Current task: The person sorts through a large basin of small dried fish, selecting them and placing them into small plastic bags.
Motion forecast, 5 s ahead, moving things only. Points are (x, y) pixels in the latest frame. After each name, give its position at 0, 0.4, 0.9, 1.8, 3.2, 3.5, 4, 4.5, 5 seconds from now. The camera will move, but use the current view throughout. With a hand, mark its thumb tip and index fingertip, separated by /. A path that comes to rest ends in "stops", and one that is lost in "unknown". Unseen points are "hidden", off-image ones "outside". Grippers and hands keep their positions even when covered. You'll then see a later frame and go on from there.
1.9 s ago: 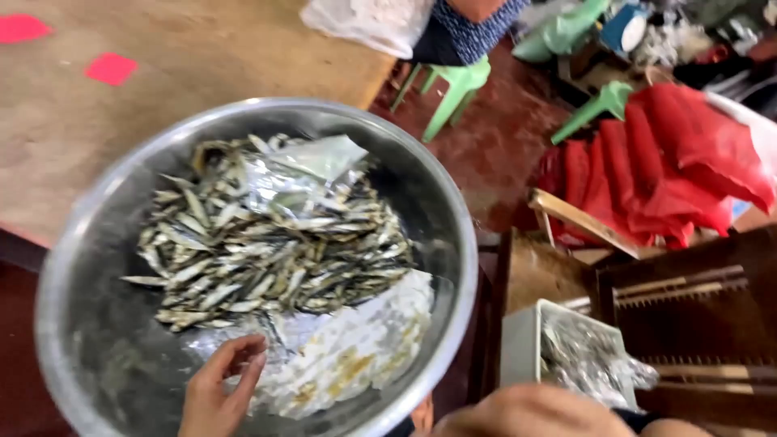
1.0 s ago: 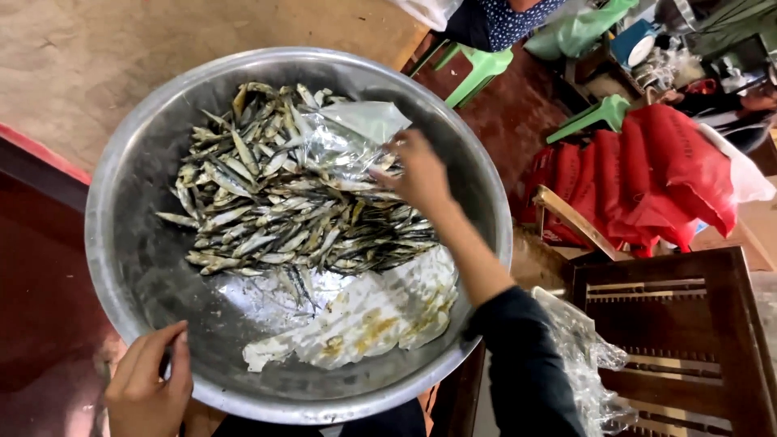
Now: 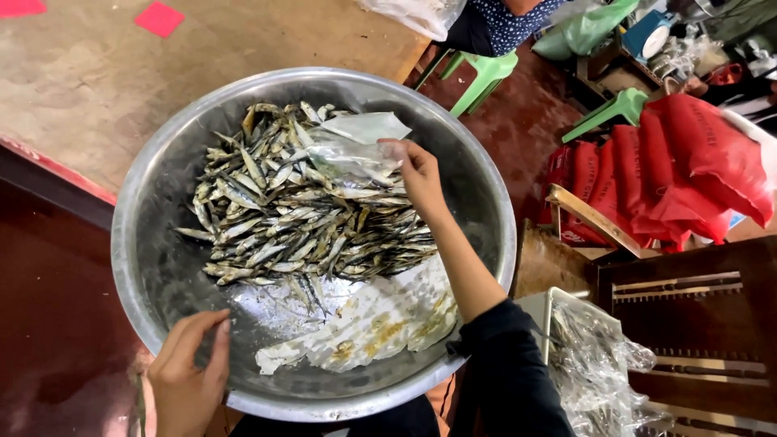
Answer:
clear plastic bag: (350, 158) (486, 219) (622, 258) (574, 239) (460, 296) (500, 329) (461, 308) (483, 288) (538, 299)
left hand: (227, 325)/(228, 313) (321, 256)/(298, 200) (459, 208)/(455, 211) (271, 170)/(243, 228) (402, 296)/(407, 262) (431, 347)/(452, 346) (361, 306)/(378, 287) (412, 331)/(414, 348) (433, 363)/(490, 339)
right hand: (395, 144)/(381, 156) (422, 188)/(393, 202) (415, 221)/(415, 217) (474, 225)/(472, 225) (424, 311)/(433, 289) (443, 288)/(446, 275) (417, 326)/(412, 326) (414, 310)/(424, 273) (502, 272)/(496, 234)

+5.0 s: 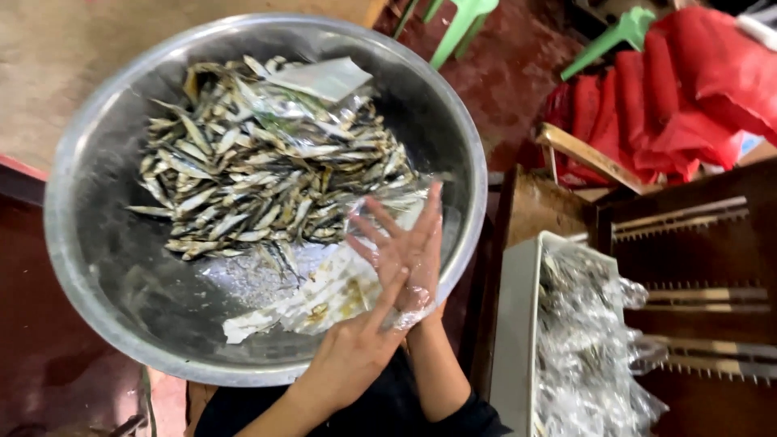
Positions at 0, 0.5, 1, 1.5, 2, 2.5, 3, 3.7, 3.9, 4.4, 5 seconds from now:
clear plastic bag: (398, 249) (403, 304) (338, 221) (339, 269) (338, 268) (350, 251) (352, 257) (436, 237) (496, 229) (524, 247) (404, 238)
left hand: (376, 327)/(430, 296) (340, 274)/(334, 250) (372, 291)/(362, 247) (333, 277)/(331, 254) (315, 271)/(308, 282) (320, 308)/(340, 255) (329, 289)/(334, 280) (366, 229)/(372, 211) (365, 214)/(362, 196) (384, 193)/(385, 191) (310, 221)/(310, 211)
right hand: (434, 223)/(438, 181) (426, 253)/(382, 212) (403, 233)/(373, 193) (378, 298)/(356, 286) (356, 266)/(362, 237) (358, 268)/(353, 238) (376, 269)/(365, 255) (465, 241)/(455, 227) (526, 251)/(536, 233) (546, 264)/(553, 255) (426, 226)/(407, 211)

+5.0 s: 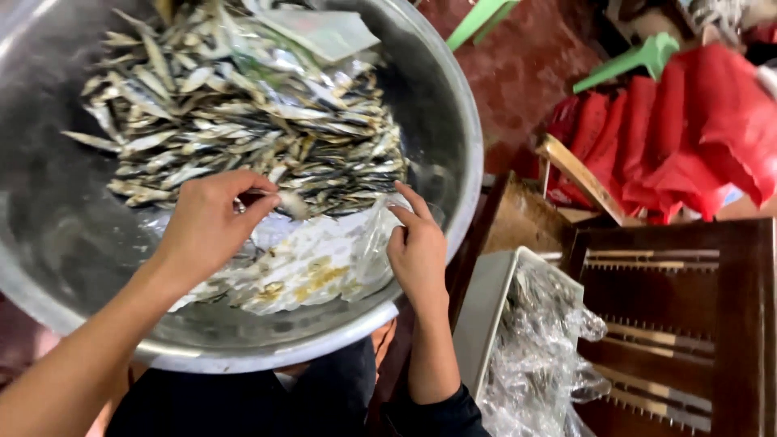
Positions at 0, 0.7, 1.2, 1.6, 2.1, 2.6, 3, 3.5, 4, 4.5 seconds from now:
clear plastic bag: (379, 243) (287, 206) (298, 205) (342, 220) (309, 257) (343, 238) (344, 219) (353, 229) (378, 218) (372, 211)
left hand: (276, 204)/(278, 193) (251, 230)/(262, 245) (282, 222)/(292, 224) (301, 233)/(310, 235) (280, 267)/(287, 255) (319, 244)/(322, 246) (319, 233)/(325, 238) (325, 243)/(320, 248) (361, 205)/(361, 200) (325, 184)/(325, 185)
right hand: (405, 235)/(389, 214) (323, 228)/(309, 231) (311, 235)/(287, 196) (331, 255)/(323, 242) (348, 258)/(337, 254) (362, 250)/(335, 235) (370, 215)/(344, 196) (382, 224)/(369, 236) (408, 238)/(392, 210) (384, 236)/(390, 209)

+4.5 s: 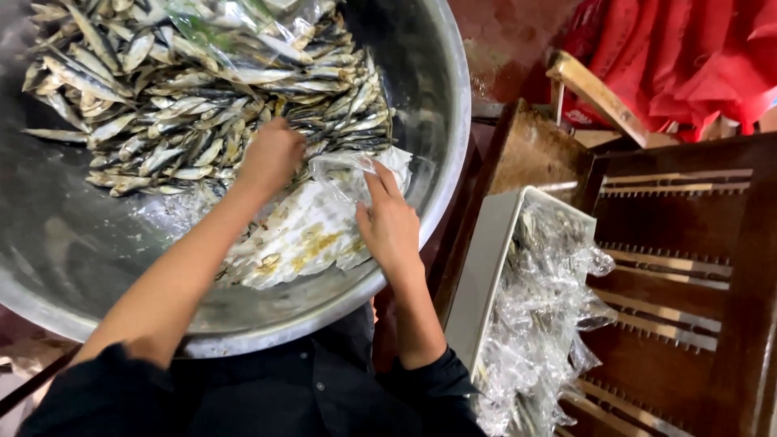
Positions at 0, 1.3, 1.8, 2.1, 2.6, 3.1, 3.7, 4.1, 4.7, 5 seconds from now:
clear plastic bag: (346, 185) (342, 205) (362, 210) (351, 196) (307, 186) (304, 195) (329, 225) (330, 225) (331, 214) (316, 211)
small dried fish: hidden hidden hidden (302, 140) (306, 179) hidden hidden hidden hidden hidden
small dried fish: hidden hidden hidden hidden hidden hidden hidden hidden (309, 151) (281, 203)
left hand: (304, 150)/(305, 151) (337, 213)/(330, 213) (296, 156)/(296, 154) (292, 144)/(296, 153) (295, 196)/(300, 198) (305, 211)/(309, 223) (306, 172)/(295, 168) (309, 160)/(305, 151) (304, 153)/(304, 153) (263, 207)/(256, 209)
right hand: (361, 210)/(366, 178) (351, 223)/(345, 188) (380, 227)/(366, 196) (376, 209)/(369, 176) (323, 201)/(318, 165) (322, 214)/(309, 183) (357, 235)/(332, 215) (355, 241)/(334, 220) (359, 234)/(342, 203) (343, 225)/(329, 192)

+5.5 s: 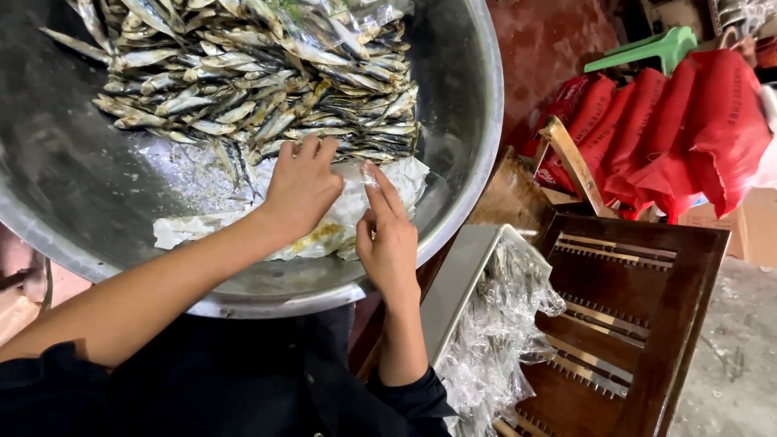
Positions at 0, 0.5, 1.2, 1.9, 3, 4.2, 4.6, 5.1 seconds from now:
clear plastic bag: (352, 194) (339, 212) (344, 205) (344, 206) (341, 216) (332, 212) (331, 215) (345, 215)
left hand: (333, 185)/(326, 183) (320, 207)/(326, 211) (253, 128)/(253, 138) (326, 195)/(320, 198) (249, 147)/(246, 152) (322, 208)/(317, 208) (255, 134)/(255, 128) (226, 145)/(213, 134)
right hand: (372, 218)/(359, 178) (373, 229)/(354, 199) (376, 223)/(364, 196) (368, 223)/(353, 190) (373, 233)/(360, 203) (355, 233)/(338, 202) (367, 233)/(352, 203) (376, 237)/(363, 205)

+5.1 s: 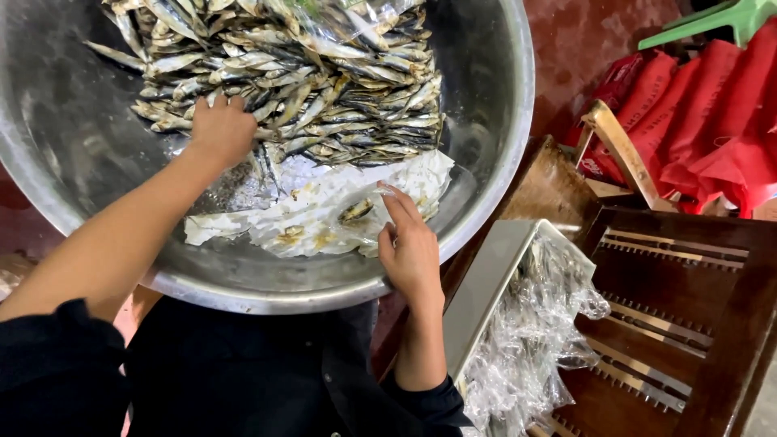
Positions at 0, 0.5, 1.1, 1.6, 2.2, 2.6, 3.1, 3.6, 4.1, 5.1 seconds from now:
clear plastic bag: (361, 210) (358, 203) (353, 201) (357, 210) (373, 211) (391, 194) (373, 195) (365, 204) (351, 212) (360, 203)
left hand: (253, 142)/(241, 132) (313, 168)/(318, 166) (348, 203)/(342, 199) (339, 195)/(352, 190) (308, 132)/(293, 147) (254, 156)/(255, 158) (355, 215)/(360, 217) (357, 208)/(356, 215) (329, 165)/(335, 158) (343, 213)/(339, 207)
right hand: (392, 232)/(379, 200) (386, 225)/(379, 193) (363, 223)/(356, 184) (377, 225)/(373, 190) (397, 231)/(397, 197) (407, 215)/(413, 180) (395, 211)/(395, 177) (385, 226)/(371, 191) (383, 232)/(368, 197) (381, 221)/(376, 179)

